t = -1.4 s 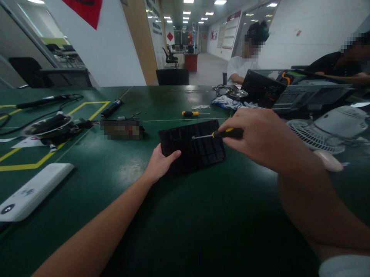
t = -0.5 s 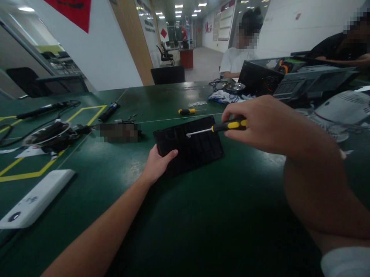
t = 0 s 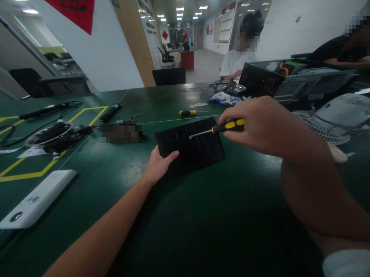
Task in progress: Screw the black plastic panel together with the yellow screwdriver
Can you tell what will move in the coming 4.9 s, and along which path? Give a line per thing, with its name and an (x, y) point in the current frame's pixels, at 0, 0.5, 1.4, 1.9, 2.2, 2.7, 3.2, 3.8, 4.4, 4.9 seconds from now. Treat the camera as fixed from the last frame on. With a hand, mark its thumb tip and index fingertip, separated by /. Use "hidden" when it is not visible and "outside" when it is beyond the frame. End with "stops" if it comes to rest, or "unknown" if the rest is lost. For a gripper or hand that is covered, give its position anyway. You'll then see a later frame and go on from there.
right hand: (227, 130)/(218, 128) (225, 131)/(217, 130) (221, 128)/(228, 133) (231, 131)/(231, 128) (225, 126)/(222, 126) (221, 129)/(218, 129) (221, 132)/(222, 133) (227, 128)/(221, 129) (224, 126)/(216, 131) (223, 127)/(217, 132)

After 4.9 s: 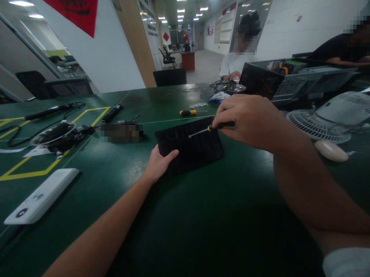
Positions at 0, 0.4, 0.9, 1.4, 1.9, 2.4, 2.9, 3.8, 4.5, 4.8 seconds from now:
yellow and black long screwdriver: (213, 127) (213, 129) (215, 133) (217, 125) (214, 127) (213, 128) (214, 126) (215, 133) (219, 124) (217, 127)
right hand: (221, 126)/(215, 131) (218, 130)/(216, 130) (221, 136)/(219, 131) (228, 125)/(220, 122) (225, 125)/(219, 124) (222, 127)/(217, 124) (222, 126)/(217, 123) (220, 130)/(227, 132) (227, 124)/(223, 121) (223, 126)/(221, 124)

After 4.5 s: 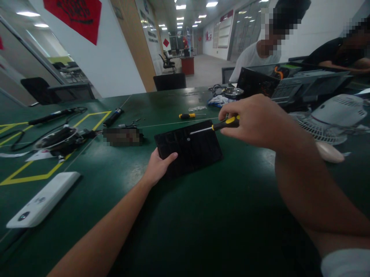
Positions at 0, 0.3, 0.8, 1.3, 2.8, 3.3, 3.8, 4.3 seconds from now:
right hand: (223, 127)/(220, 124) (220, 129)/(218, 127) (219, 131)/(216, 127) (218, 131)/(215, 128) (220, 129)/(213, 127) (219, 131)/(214, 128) (217, 130)/(226, 135) (225, 129)/(220, 123)

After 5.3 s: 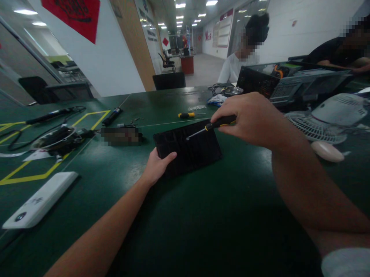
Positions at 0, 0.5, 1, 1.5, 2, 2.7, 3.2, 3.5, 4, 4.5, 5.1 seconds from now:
right hand: (220, 126)/(211, 125) (218, 126)/(212, 126) (217, 126)/(209, 126) (218, 126)/(210, 128) (218, 129)/(212, 126) (216, 129)/(212, 126) (217, 130)/(215, 127) (216, 131)/(220, 129) (224, 138)/(221, 125) (224, 128)/(223, 125) (219, 129)/(213, 124)

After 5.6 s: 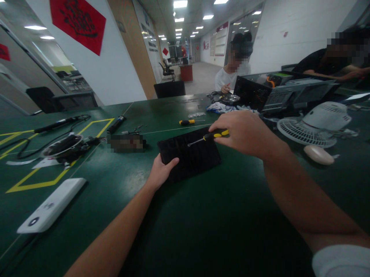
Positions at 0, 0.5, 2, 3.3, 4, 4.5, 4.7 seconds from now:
right hand: (216, 137)/(211, 133) (216, 138)/(211, 134) (220, 136)/(216, 132) (216, 138)/(214, 134) (223, 143)/(220, 132) (221, 135)/(215, 132) (219, 134)/(212, 134)

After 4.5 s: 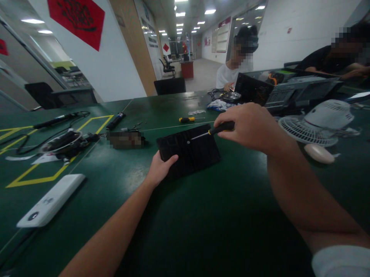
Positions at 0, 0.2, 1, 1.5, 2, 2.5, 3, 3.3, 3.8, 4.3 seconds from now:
yellow and black long screwdriver: (213, 131) (210, 132) (209, 133) (208, 136) (212, 133) (208, 135) (209, 138) (209, 138) (212, 137) (217, 132)
right hand: (221, 132)/(215, 129) (219, 131)/(212, 131) (217, 132)/(211, 132) (215, 136)/(211, 133) (218, 133)/(217, 129) (214, 136)/(213, 132) (215, 139)/(213, 138) (221, 139)/(215, 136) (215, 134)/(221, 137) (225, 133)/(225, 130)

